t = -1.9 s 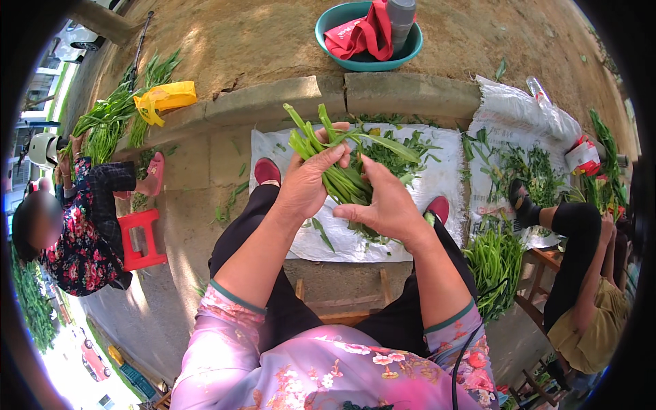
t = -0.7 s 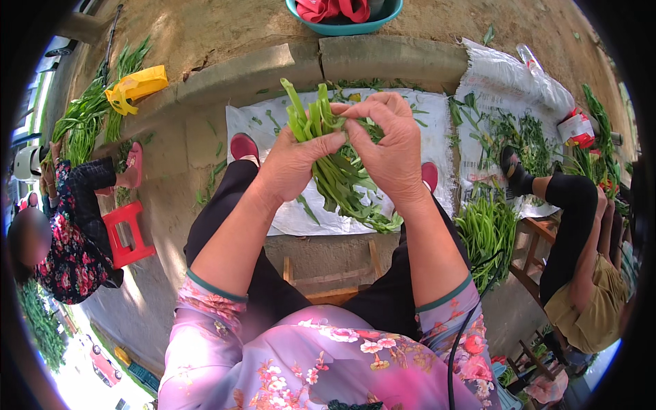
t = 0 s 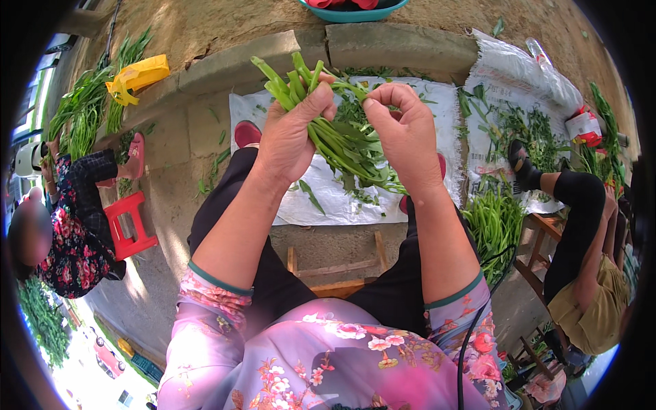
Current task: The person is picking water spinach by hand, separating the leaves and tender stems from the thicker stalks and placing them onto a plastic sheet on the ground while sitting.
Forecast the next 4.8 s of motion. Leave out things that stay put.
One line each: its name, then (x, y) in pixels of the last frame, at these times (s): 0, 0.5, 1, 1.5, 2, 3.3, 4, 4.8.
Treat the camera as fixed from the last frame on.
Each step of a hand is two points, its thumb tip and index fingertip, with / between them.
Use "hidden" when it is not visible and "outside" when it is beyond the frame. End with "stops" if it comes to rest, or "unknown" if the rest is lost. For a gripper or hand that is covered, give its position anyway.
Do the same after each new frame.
bunch of green water spinach: (328, 133) (325, 128) (320, 128) (326, 130) (336, 138) (338, 141) (349, 148) (348, 155)
left hand: (322, 86)/(328, 79) (307, 75)/(316, 71) (309, 74)/(318, 67) (317, 82)/(327, 74) (339, 96)/(344, 86) (344, 102)/(344, 96) (359, 115)/(359, 108) (361, 121)/(365, 111)
right hand: (370, 105)/(369, 102) (400, 85)/(396, 87) (405, 92)/(402, 78) (354, 105)/(352, 94) (352, 105)/(351, 102) (356, 110)/(358, 101) (386, 98)/(389, 95) (371, 107)/(372, 101)

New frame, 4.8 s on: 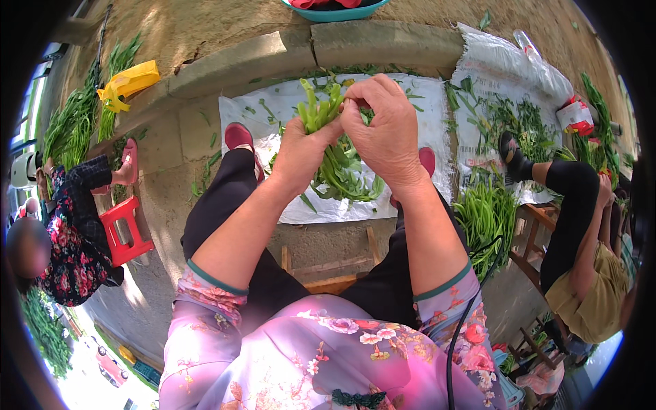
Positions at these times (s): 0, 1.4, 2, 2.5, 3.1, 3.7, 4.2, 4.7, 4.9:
bunch of green water spinach: (331, 152) (320, 157) (315, 150) (317, 148) (318, 147) (322, 151) (323, 152) (317, 145) (303, 134)
left hand: (342, 118)/(347, 108) (316, 107)/(338, 97) (316, 104)/(321, 99) (319, 103)/(323, 99) (311, 103)/(314, 97) (328, 111)/(331, 107) (330, 113)/(333, 110) (309, 97)/(317, 94) (284, 85)/(294, 81)
right hand: (351, 103)/(352, 98) (358, 108)/(357, 108) (359, 109)/(359, 106) (364, 100)/(366, 104) (382, 90)/(378, 79) (352, 106)/(348, 101) (352, 110)/(349, 106) (406, 73)/(399, 74) (414, 72)/(408, 67)

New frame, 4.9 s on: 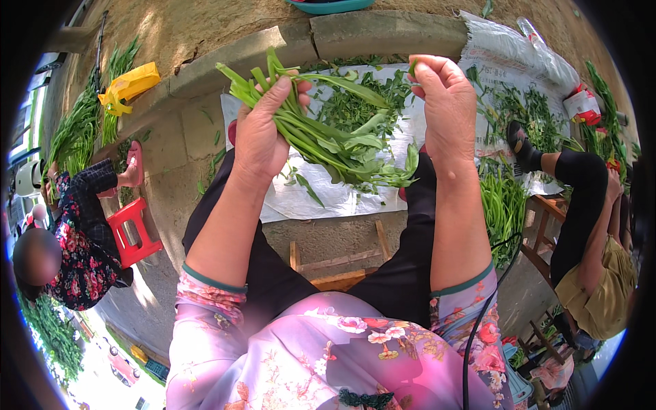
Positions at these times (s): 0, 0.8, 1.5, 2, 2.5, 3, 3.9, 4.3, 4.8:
bunch of green water spinach: (305, 129) (287, 120) (276, 112) (280, 115) (290, 114) (328, 109) (351, 115) (357, 113) (366, 107)
left hand: (284, 80)/(294, 75) (250, 72)/(269, 61) (214, 67)/(233, 52) (222, 66)/(241, 53) (252, 65)/(262, 58) (321, 72)/(323, 71) (343, 84)/(335, 72) (353, 89)/(336, 81) (365, 94)/(351, 93)
right hand: (418, 61)/(412, 56) (358, 105)/(355, 99) (381, 97)/(377, 95) (399, 80)/(394, 85) (402, 75)/(406, 51) (328, 130)/(327, 72) (356, 82)/(339, 81) (353, 81)/(343, 81) (363, 80)/(357, 78)

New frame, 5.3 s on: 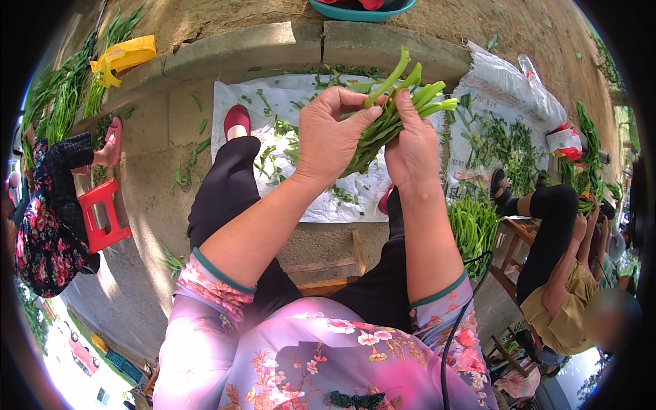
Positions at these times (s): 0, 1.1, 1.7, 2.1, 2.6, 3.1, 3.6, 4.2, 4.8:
bunch of green water spinach: (383, 125) (413, 126) (395, 134) (399, 146) (403, 157) (403, 160) stops
left hand: (379, 112)/(370, 104) (382, 140)/(379, 134) (375, 117)/(382, 105) (363, 132)/(366, 121) (335, 118)/(340, 103) (321, 113)/(323, 108) (313, 102)/(318, 100) (310, 94)/(316, 95) (294, 88)/(304, 78)
right hand: (410, 92)/(391, 94) (473, 89)/(449, 93) (419, 89)/(388, 90) (434, 88)/(408, 101) (442, 86)/(422, 105) (444, 85)/(426, 105) stops

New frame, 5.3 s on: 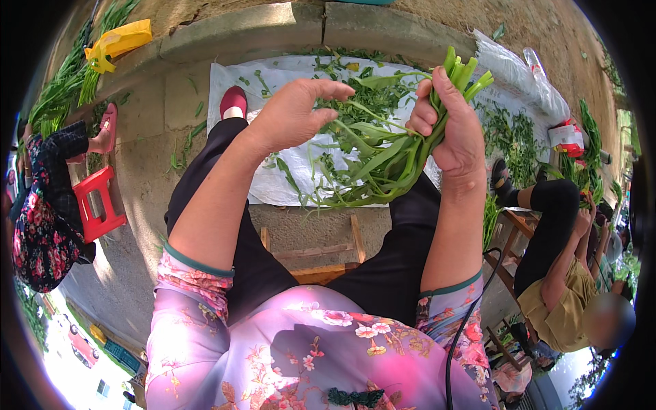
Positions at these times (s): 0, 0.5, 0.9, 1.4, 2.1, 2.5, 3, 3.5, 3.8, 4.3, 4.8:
left hand: (337, 112)/(351, 95) (334, 107)/(331, 104) (329, 101)/(327, 98) (324, 85)/(326, 86) (317, 70)/(318, 72) (317, 72)/(323, 61) (357, 103)/(362, 102) (349, 115)/(350, 113) (347, 111)/(346, 110) (351, 97)/(351, 100) (331, 76)/(332, 75)
right hand: (443, 70)/(424, 91) (447, 70)/(430, 88) (448, 70)/(432, 89) (452, 69)/(435, 85) (496, 81)/(469, 90) (492, 80)/(467, 91) (465, 72)/(440, 89) (467, 73)/(443, 90) (470, 72)/(444, 89) (468, 71)/(444, 84) (473, 70)/(451, 84)

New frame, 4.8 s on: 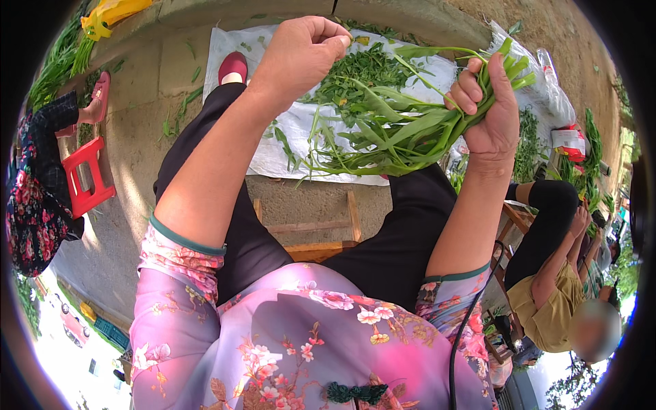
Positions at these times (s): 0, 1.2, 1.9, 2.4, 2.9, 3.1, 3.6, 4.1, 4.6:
left hand: (349, 41)/(349, 41) (383, 83)/(379, 82) (380, 80)/(378, 81) (381, 74)/(378, 80) (366, 81)/(363, 86) (373, 91)/(370, 93) (371, 79)/(366, 81) (374, 66)/(379, 60) (382, 83)/(388, 78)
right hand: (501, 57)/(477, 67) (485, 55)/(462, 66) (487, 54)/(463, 64) (483, 54)/(463, 66) (493, 56)/(473, 65) (496, 59)/(476, 66) (494, 58)/(472, 67) (489, 54)/(466, 65) (483, 53)/(459, 69)

